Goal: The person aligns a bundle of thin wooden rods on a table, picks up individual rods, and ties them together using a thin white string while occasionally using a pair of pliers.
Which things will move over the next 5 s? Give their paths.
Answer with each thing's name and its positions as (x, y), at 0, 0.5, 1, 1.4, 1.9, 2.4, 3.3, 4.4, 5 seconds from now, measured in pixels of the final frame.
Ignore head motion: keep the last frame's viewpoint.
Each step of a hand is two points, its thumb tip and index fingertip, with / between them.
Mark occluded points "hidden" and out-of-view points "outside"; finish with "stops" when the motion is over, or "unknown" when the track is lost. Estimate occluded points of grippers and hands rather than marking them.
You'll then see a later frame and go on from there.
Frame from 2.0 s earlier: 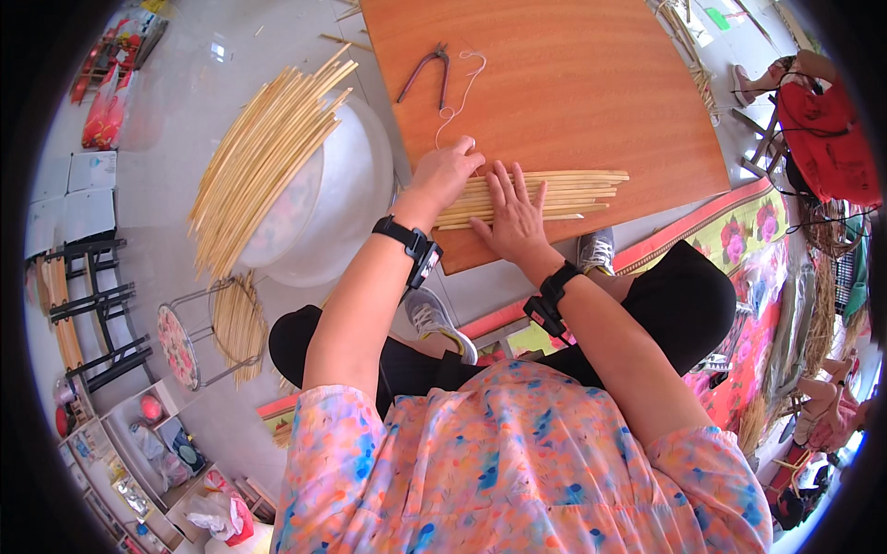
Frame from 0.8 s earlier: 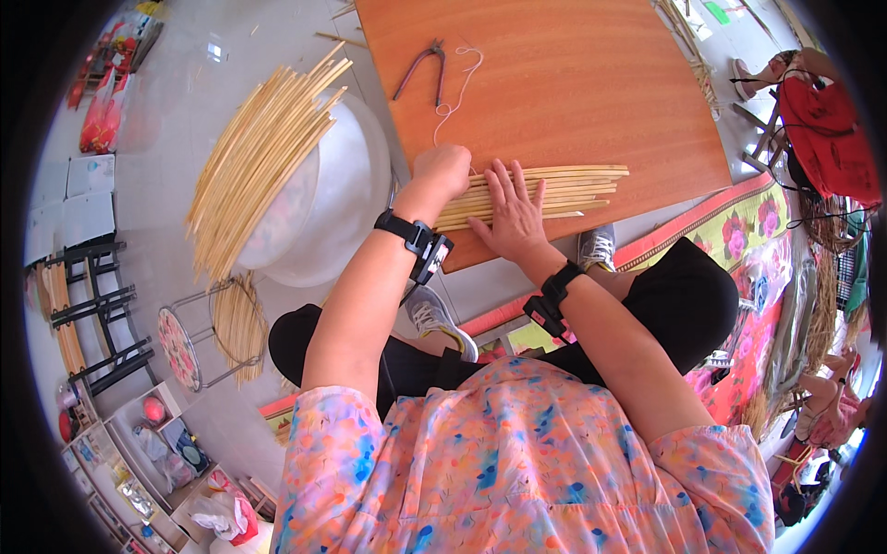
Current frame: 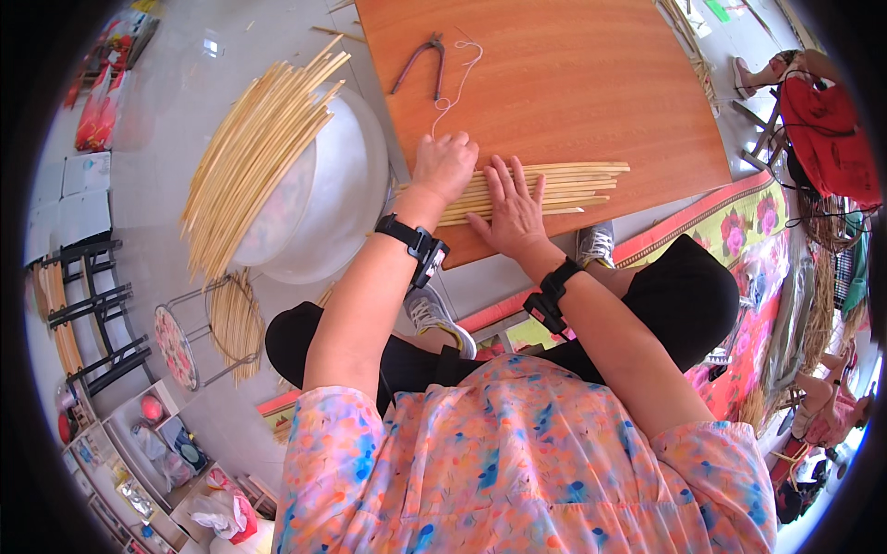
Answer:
left hand: (467, 156)/(466, 160) (477, 215)/(471, 172) (473, 229)/(466, 175) (470, 225)/(462, 173) (472, 230)/(462, 175) (476, 228)/(466, 176) (480, 228)/(470, 172) (466, 159)/(466, 158) (465, 155)/(466, 155)
right hand: (472, 215)/(491, 167) (472, 211)/(491, 164) (491, 202)/(510, 160) (498, 208)/(516, 169) (495, 216)/(517, 171) (495, 217)/(519, 172) (501, 217)/(517, 174) (494, 169)/(487, 162) (494, 179)/(482, 166)

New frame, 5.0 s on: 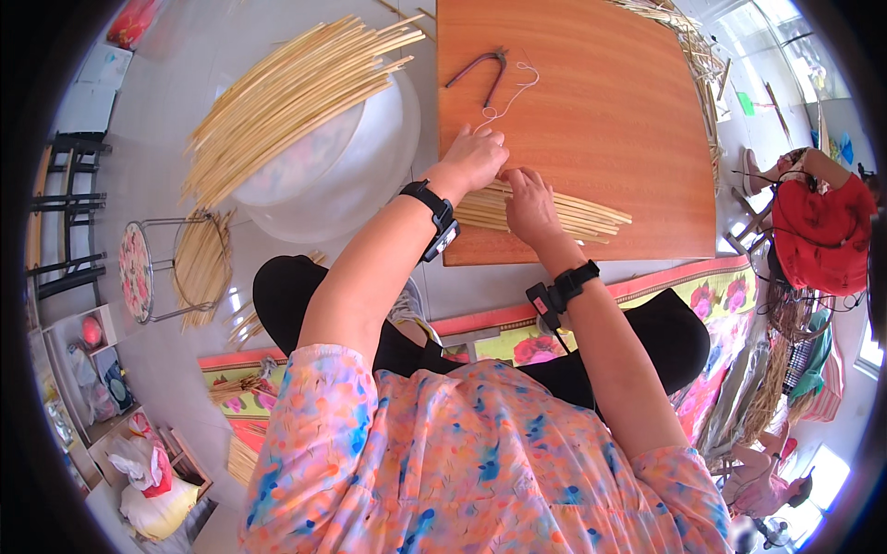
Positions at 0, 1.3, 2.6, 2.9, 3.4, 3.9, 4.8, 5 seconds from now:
left hand: (493, 166)/(493, 167) (422, 163)/(413, 161) (425, 179)/(420, 182) (423, 181)/(420, 182) (421, 169)/(418, 167) (485, 166)/(482, 163) stops
right hand: (514, 197)/(506, 181) (530, 217)/(531, 194) (512, 221)/(513, 197) (512, 220)/(513, 195) (504, 221)/(505, 196) (504, 223)/(504, 199) (482, 223)/(492, 189) (484, 226)/(493, 190)

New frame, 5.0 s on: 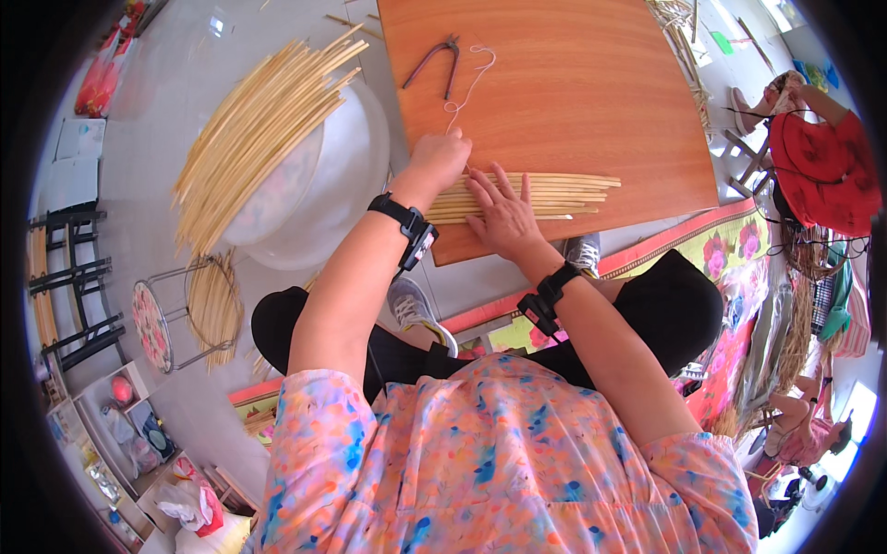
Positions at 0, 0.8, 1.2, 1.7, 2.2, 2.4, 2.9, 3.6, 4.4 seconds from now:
pale wooden rod: hidden hidden hidden hidden hidden hidden hidden (285, 164) (406, 320)
pale wooden rod: hidden hidden hidden hidden hidden hidden hidden (282, 159) (326, 289)
left hand: (457, 159)/(455, 155) (464, 226)/(458, 173) unknown
right hand: (469, 218)/(472, 180) (477, 212)/(473, 175) (486, 204)/(490, 164) (505, 191)/(506, 149) (511, 213)/(519, 164) (504, 223)/(512, 174) (495, 239)/(496, 194) (494, 246)/(488, 216) (366, 307)/(335, 263)

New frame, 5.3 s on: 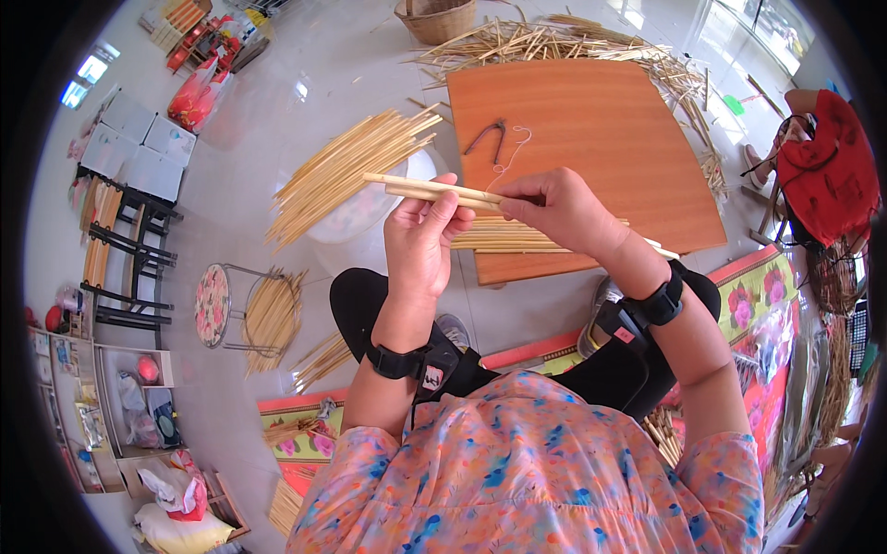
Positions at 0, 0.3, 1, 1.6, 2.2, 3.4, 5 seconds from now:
pale wooden rod: (527, 216) (536, 211) (581, 186) (617, 140) (639, 110) (567, 129) (558, 133)
pale wooden rod: (516, 202) (526, 200) (577, 180) (621, 134) (639, 105) (571, 120) (562, 125)
needle with white string: (516, 151) (516, 151) (516, 151) (515, 126) (515, 101) (515, 162) (545, 165)
left hand: (447, 195)/(451, 178) (462, 190)/(464, 179) (480, 161)/(496, 156) (523, 132)/(519, 136) (514, 100)/(516, 105) (526, 151)/(524, 155) (528, 166)/(532, 157)
right hand: (504, 207)/(498, 198) (516, 203)/(510, 201) (565, 181)/(568, 194) (623, 142)/(622, 145) (638, 116)/(641, 111) (568, 125)/(561, 134) (558, 132)/(552, 141)

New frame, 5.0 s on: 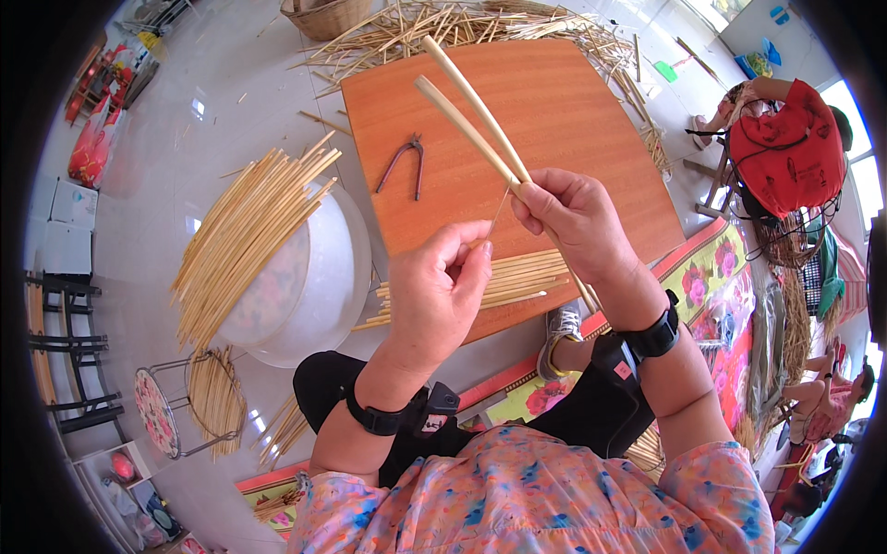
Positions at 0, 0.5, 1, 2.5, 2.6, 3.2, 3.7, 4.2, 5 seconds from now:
pale wooden rod: (518, 187) (515, 188) (512, 188) (499, 222) stops
pale wooden rod: (524, 175) (522, 176) (519, 177) (517, 181) (515, 180) (508, 184) stops
needle with white string: (495, 222) (495, 221) (491, 222) (482, 206) stops
left hand: (481, 248)/(484, 230) (481, 249)/(483, 229) (479, 250)/(481, 231) (473, 228)/(475, 217) stops

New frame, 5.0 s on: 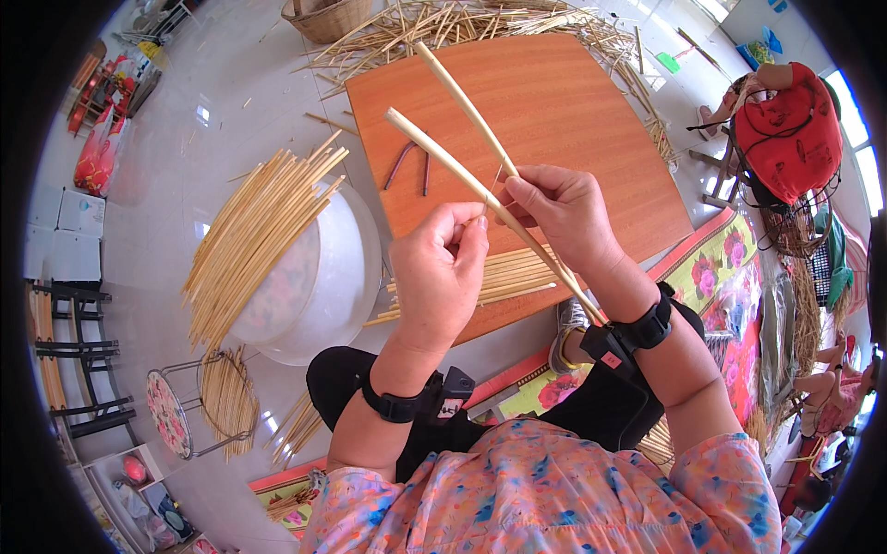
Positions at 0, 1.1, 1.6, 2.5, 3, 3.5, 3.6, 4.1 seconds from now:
pale wooden rod: (514, 175) (512, 180) (509, 178) (514, 175) (513, 177) (511, 178) (512, 177) (544, 151)
right hand: (511, 180)/(500, 185) (508, 187)/(502, 190) (510, 190)/(504, 174) (520, 182)/(509, 168) (518, 184)/(506, 168) (516, 186)/(504, 170) (519, 184)/(506, 166) (545, 161)/(532, 147)

